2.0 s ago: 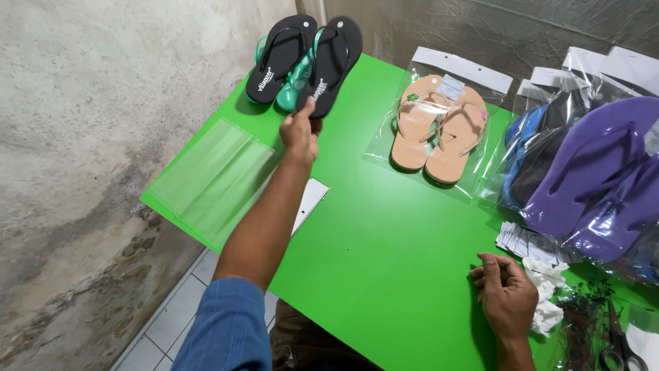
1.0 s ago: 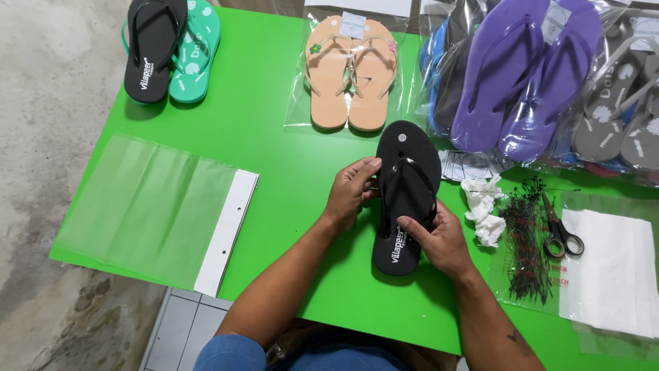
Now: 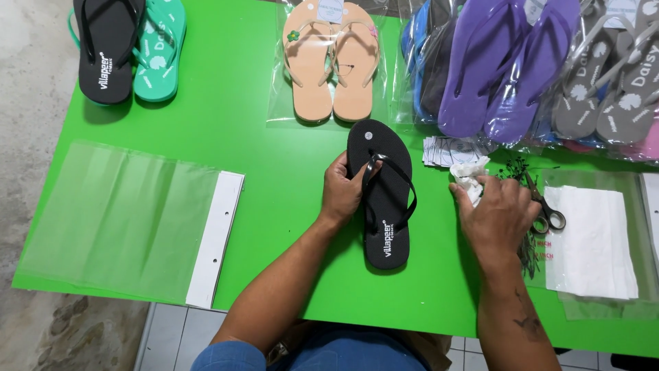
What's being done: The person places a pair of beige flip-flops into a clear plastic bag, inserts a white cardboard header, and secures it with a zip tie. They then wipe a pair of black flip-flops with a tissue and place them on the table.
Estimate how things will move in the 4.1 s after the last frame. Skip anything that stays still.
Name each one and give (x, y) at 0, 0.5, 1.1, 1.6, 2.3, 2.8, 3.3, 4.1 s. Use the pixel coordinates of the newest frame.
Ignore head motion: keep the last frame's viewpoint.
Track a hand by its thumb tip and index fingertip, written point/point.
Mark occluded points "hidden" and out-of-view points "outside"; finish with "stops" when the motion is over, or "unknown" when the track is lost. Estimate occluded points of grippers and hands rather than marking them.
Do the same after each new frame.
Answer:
black flip-flop: (383, 194) (385, 196) (382, 195) (388, 193) (388, 180) (390, 171) (379, 161) (393, 175)
crumpled white tissue: (499, 187) (516, 168) (460, 205) (440, 151) (424, 142) (440, 140) (423, 151) (465, 109)
left hand: (378, 162)/(375, 155) (380, 164)/(378, 155) (385, 158)/(374, 164) (386, 153)/(381, 159) (377, 138)/(385, 140) (395, 136)/(405, 148) (370, 136)/(382, 149) (392, 145)/(415, 157)
right hand: (462, 191)/(483, 183) (498, 174)/(511, 165) (466, 188)/(457, 196) (459, 120)/(444, 149) (397, 121)/(403, 143) (411, 112)/(404, 156) (393, 129)/(397, 174) (455, 101)/(465, 86)

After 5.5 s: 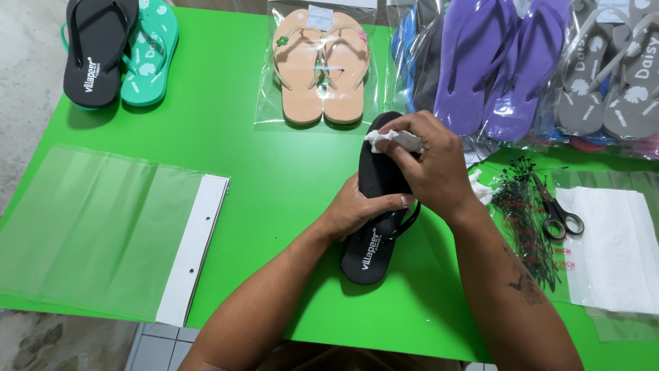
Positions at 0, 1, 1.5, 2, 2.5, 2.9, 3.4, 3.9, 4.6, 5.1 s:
black flip-flop: (379, 194) (382, 197) (378, 194) (382, 195) (381, 191) (377, 188) (366, 179) (368, 182) (362, 175) (369, 178)
crumpled white tissue: (393, 140) (410, 131) (383, 166) (396, 143) (415, 131) (429, 127) (425, 136) (414, 139) (376, 149) (402, 132)
left hand: (411, 201)/(401, 185) (398, 187)/(403, 180) (406, 206)/(401, 185) (409, 211)/(403, 190) (408, 207)/(399, 185) (390, 171)/(396, 162) (398, 186)/(381, 164) (404, 199)/(383, 163) (373, 186)/(367, 174) (381, 192)/(373, 182)
right hand: (379, 141)/(383, 131) (396, 131)/(407, 121) (378, 169)/(379, 157) (383, 144)/(388, 136) (401, 130)/(411, 122) (416, 120)/(427, 115) (405, 133)/(415, 124) (396, 135)/(404, 127) (362, 149)/(373, 141) (387, 128)/(400, 125)

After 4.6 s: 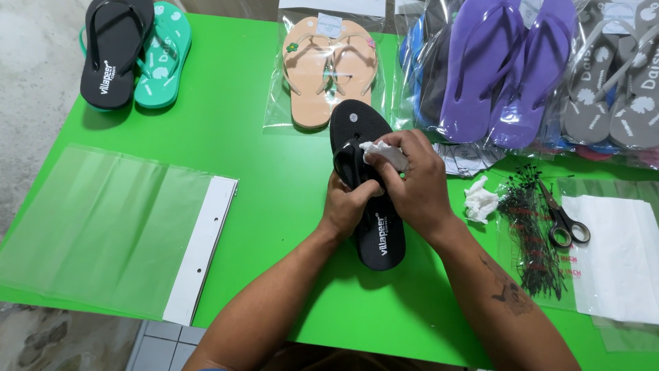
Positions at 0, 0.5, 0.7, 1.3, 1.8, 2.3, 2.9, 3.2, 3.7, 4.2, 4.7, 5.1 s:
black flip-flop: (368, 179) (375, 182) (378, 183) (380, 181) (383, 189) (390, 197) (379, 182) (382, 183) (379, 180) (378, 180) (367, 168) (326, 146)
crumpled white tissue: (383, 154) (408, 137) (433, 128) (426, 149) (406, 186) (438, 163) (406, 180) (426, 169) (415, 177) (410, 179) (436, 168) (373, 203)
left hand: (378, 190)/(372, 178) (387, 196)/(379, 186) (402, 203)/(396, 190) (401, 197)/(393, 181) (390, 200)/(383, 181) (400, 208)/(395, 184) (386, 196)/(379, 183) (392, 198)/(385, 184) (386, 192)/(381, 181) (385, 194)/(381, 185) (382, 180)/(376, 173) (354, 136)/(349, 137)
right hand: (369, 153)/(380, 146) (394, 133)/(406, 131) (420, 120)/(433, 120) (411, 144)/(424, 144) (389, 182)/(398, 178) (425, 154)/(439, 159) (393, 177)/(404, 174) (413, 162)/(427, 164) (399, 170)/(413, 159) (397, 175)/(405, 167) (421, 160)/(431, 160) (365, 205)/(366, 193)

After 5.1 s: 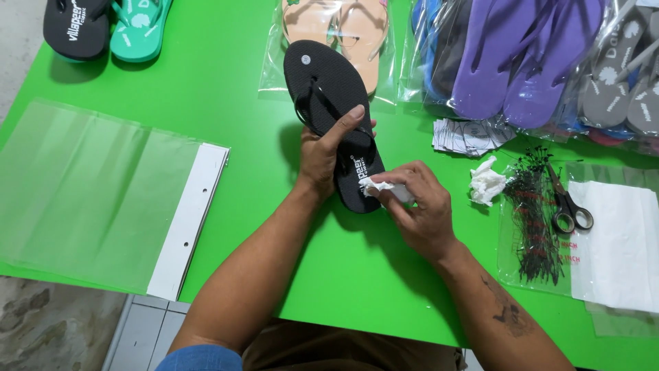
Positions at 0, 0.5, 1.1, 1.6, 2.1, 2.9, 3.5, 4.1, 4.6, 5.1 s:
black flip-flop: (336, 122) (349, 122) (343, 119) (339, 121) (344, 120) (374, 138) (377, 134) (364, 138) (337, 125) (347, 133)
crumpled white tissue: (383, 188) (417, 168) (407, 169) (370, 192) (376, 188) (393, 182) (412, 181) (399, 185) (372, 205) (435, 156)
left hand: (368, 112)/(361, 112) (335, 101)/(367, 110) (322, 107)/(362, 99) (320, 111)/(360, 99) (320, 111)/(360, 97) (362, 129)/(395, 134) (393, 133)/(386, 130) (382, 131)/(382, 128) (364, 117)/(349, 108) (328, 105)/(364, 109)
right hand: (374, 189)/(377, 176) (402, 165)/(411, 161) (396, 165)/(404, 163) (362, 192)/(363, 185) (365, 189)/(370, 181) (378, 180)/(383, 169) (400, 176)/(409, 168) (391, 179)/(395, 171) (374, 201)/(362, 197) (440, 157)/(437, 149)

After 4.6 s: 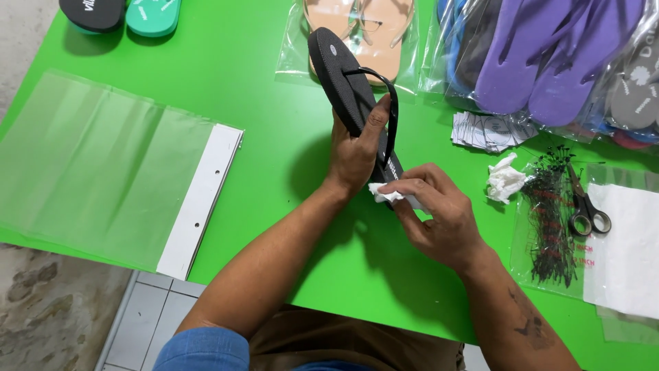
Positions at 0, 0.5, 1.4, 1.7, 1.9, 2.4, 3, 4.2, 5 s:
black flip-flop: (358, 111) (370, 119) (403, 165) (390, 141) (370, 125) (345, 108) (320, 112) (303, 114) (322, 121)
crumpled white tissue: (391, 195) (458, 149) (478, 150) (435, 166) (418, 176) (411, 177) (386, 191) (407, 181) (407, 187)
left hand: (387, 104)/(371, 94) (354, 88)/(387, 96) (413, 145)/(407, 143) (396, 114)/(388, 115) (369, 94)/(361, 99) (335, 80)/(365, 73) (331, 118)/(312, 101) (285, 105)/(319, 105) (295, 100)/(326, 99)
right hand: (393, 191)/(382, 186) (464, 150)/(461, 141) (465, 141)/(473, 132) (423, 165)/(432, 156) (408, 178)/(415, 168) (405, 178)/(412, 164) (379, 183)/(382, 183) (399, 174)/(409, 173) (398, 183)/(408, 180)

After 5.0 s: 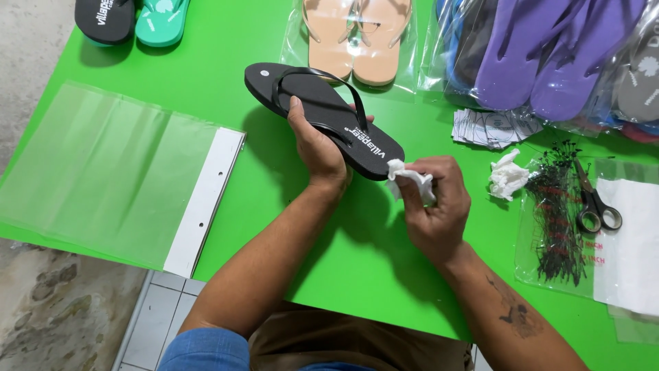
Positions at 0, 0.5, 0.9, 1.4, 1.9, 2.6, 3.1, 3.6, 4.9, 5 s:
black flip-flop: (325, 118) (398, 152) (401, 198) (393, 161) (378, 132) (389, 130) (412, 170) (422, 181) (453, 192) (453, 192)
crumpled white tissue: (410, 180) (482, 140) (494, 128) (476, 147) (406, 188) (500, 152) (516, 150) (515, 142) (512, 121) (516, 124)
black flip-flop: (107, 8) (107, 8) (107, 8) (107, 8) (107, 8) (107, 8) (107, 8) (107, 8) outside outside
left hand: (299, 98)/(329, 97) (416, 138)/(408, 134) (419, 194)/(433, 181) (414, 148)/(416, 137) (390, 114)/(384, 108) (401, 123)/(387, 93) (411, 165)/(391, 120) (424, 185)/(401, 134) (152, 12)/outside (147, 9)/outside
right hand: (400, 176)/(410, 174) (480, 135)/(489, 130) (483, 135)/(490, 124) (468, 140)/(472, 138) (404, 189)/(402, 176) (507, 147)/(505, 140) (528, 146)/(526, 140) (532, 148)/(525, 128) (524, 132)/(514, 118) (530, 132)/(521, 118)

